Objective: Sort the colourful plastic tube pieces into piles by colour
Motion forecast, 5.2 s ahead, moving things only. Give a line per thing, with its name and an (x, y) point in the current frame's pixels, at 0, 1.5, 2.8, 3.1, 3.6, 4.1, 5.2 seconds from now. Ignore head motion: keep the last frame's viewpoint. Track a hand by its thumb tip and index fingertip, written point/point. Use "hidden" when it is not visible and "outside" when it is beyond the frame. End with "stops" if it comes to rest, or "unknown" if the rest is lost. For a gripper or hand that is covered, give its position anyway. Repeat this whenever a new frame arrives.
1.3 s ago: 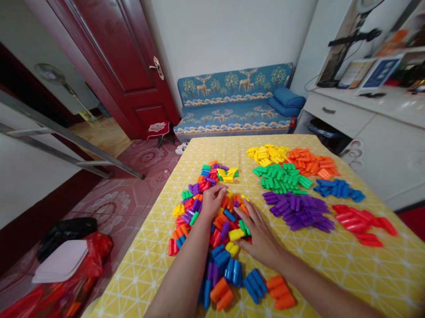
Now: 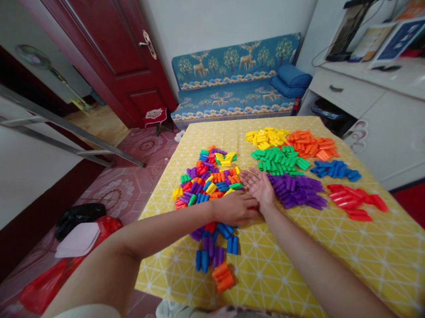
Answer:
heap of mixed-colour tube pieces: (209, 196) (210, 181) (201, 183) stops
orange tube piece: hidden hidden (228, 180) (227, 182) (222, 180) (218, 177) (224, 190)
left hand: (252, 223)/(256, 219) (221, 164)/(225, 161) (231, 185)/(230, 173) (225, 186)/(229, 174) (224, 179)/(225, 171) (221, 179)/(219, 167) (215, 174)/(214, 168)
right hand: (262, 170)/(251, 170) (261, 174)/(248, 172) (234, 184)/(232, 174) (236, 188)/(231, 174) (232, 190)/(226, 175) (231, 190)/(228, 181) (235, 180)/(237, 168)

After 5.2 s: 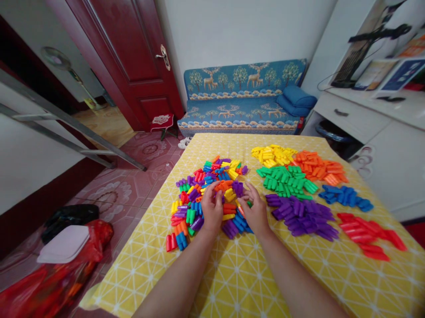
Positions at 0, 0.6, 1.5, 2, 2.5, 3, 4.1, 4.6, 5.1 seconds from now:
orange tube piece: (229, 208) (228, 210) (234, 198) (331, 159) (322, 162) hidden hidden hidden hidden
orange tube piece: hidden hidden hidden (241, 213) (241, 213) (239, 209) (236, 197) (238, 201) (328, 158)
orange tube piece: hidden hidden hidden (246, 212) (246, 212) hidden (250, 202) (251, 204) (256, 209)
left hand: (220, 191)/(219, 183) (220, 191)/(220, 182) (229, 196)/(233, 187) (234, 198)/(237, 189) (232, 198)/(235, 189) (228, 199)/(236, 189) (235, 202)/(240, 195) stops
right hand: (240, 198)/(243, 185) (230, 213)/(225, 208) (240, 199)/(235, 191) (322, 149)/(315, 146) (310, 163)/(313, 154) (242, 212)/(233, 203) (242, 198)/(240, 194) (243, 199)/(241, 193) (326, 154)/(325, 155)

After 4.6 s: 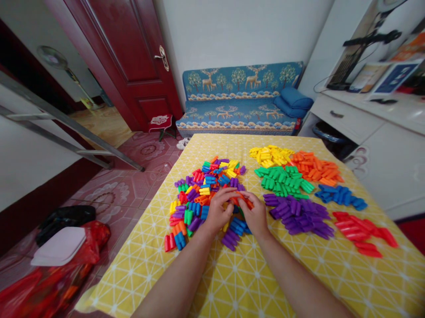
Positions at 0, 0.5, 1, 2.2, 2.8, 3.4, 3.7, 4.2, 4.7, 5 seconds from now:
orange tube piece: (236, 201) (324, 159) hidden hidden hidden hidden hidden hidden hidden hidden
orange tube piece: (249, 203) (253, 209) (253, 209) (270, 184) (324, 169) hidden hidden hidden hidden hidden
green tube piece: (247, 209) (247, 209) (247, 209) (239, 206) (239, 202) (238, 203) (241, 201) (245, 200) (246, 200) (264, 181)
left hand: (232, 202)/(241, 196) (235, 200)/(241, 196) (234, 201)/(241, 197) (240, 208)/(243, 203) (236, 204)/(242, 202) (231, 197)/(235, 193) (218, 187)/(223, 183) (223, 188)/(222, 191) (239, 202)/(244, 192) (238, 200)/(243, 193)
right hand: (241, 199)/(239, 193) (322, 155)/(321, 156) unknown

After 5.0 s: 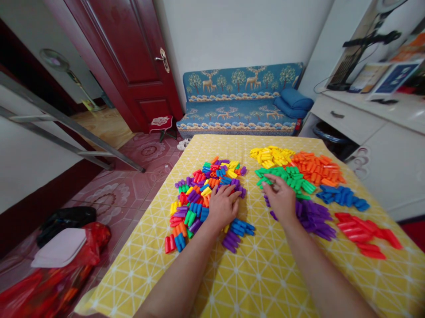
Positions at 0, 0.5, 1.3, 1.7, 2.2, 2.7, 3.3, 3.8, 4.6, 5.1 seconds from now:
purple tube piece: (242, 192) (242, 192) (242, 192) (242, 192) (235, 185) (241, 195) (249, 201) (314, 225) hidden hidden
purple tube piece: hidden hidden hidden hidden hidden hidden hidden (245, 201) (244, 203) (265, 205)
left hand: (238, 201)/(243, 194) (239, 200)/(241, 192) (238, 200)/(240, 195) (238, 200)/(240, 197) (237, 200)/(239, 197) (234, 201)/(240, 190) (233, 200)/(236, 200) stops
right hand: (263, 183)/(265, 176) (261, 187)/(259, 177) (287, 231)/(271, 224) (271, 222)/(258, 214) (238, 189)/(234, 181) (242, 199)/(240, 191) (243, 203)/(243, 198) (294, 220)/(291, 215) (244, 207)/(238, 198) (267, 201)/(262, 199)

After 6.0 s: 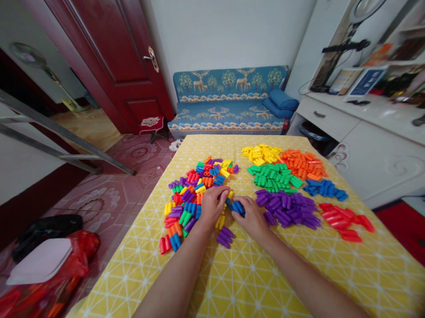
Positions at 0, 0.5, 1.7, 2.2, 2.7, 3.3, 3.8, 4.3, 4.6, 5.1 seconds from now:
bunch of blue tube pieces: (236, 208) (234, 193) (328, 187) hidden hidden hidden hidden hidden hidden hidden
blue tube piece: hidden hidden (227, 192) (232, 195) (308, 177) hidden hidden hidden hidden hidden
yellow tube piece: hidden hidden (233, 198) (233, 198) (233, 198) (233, 198) (233, 199) (235, 207) (233, 206) (238, 199)
left hand: (227, 192)/(231, 190) (232, 199)/(235, 190) (228, 196)/(227, 185) (229, 196)/(229, 189) (231, 198)/(233, 195) (232, 209)/(236, 194) (231, 209)/(235, 192) (229, 206)/(237, 198) (226, 204)/(234, 196) (228, 204)/(234, 195)
right hand: (235, 210)/(233, 200) (236, 194)/(237, 191) (318, 185)/(323, 184) (233, 201)/(227, 190) (307, 175)/(311, 174) (278, 188)/(274, 186) (238, 206)/(234, 191) (242, 198)/(241, 198) (236, 209)/(230, 200) (235, 201)/(233, 197)

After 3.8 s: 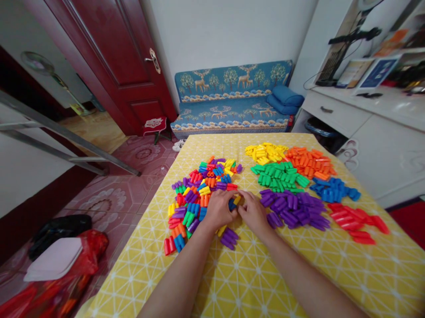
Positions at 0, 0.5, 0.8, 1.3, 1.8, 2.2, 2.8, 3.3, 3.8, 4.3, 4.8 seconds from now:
blue tube piece: (232, 205) (229, 205) (229, 203) (230, 200) (230, 199) (231, 196) (236, 197) (238, 197) (234, 195) (238, 199) hidden
yellow tube piece: (237, 200) (239, 207) (237, 206) (241, 199) (242, 198) (236, 211) stops
left hand: (235, 210)/(239, 192) (233, 206)/(241, 198) (230, 205)/(238, 196) (232, 204)/(238, 195) (230, 201)/(235, 194) (231, 199)/(234, 193) (236, 199)/(238, 196) stops
right hand: (242, 206)/(238, 191) (246, 198)/(245, 198) (240, 210)/(234, 200) (239, 202)/(237, 197) (240, 200)/(239, 197) (237, 204)/(235, 196) (240, 201)/(240, 197) (246, 200)/(244, 193) (245, 201)/(244, 191) (241, 201)/(238, 198) unknown

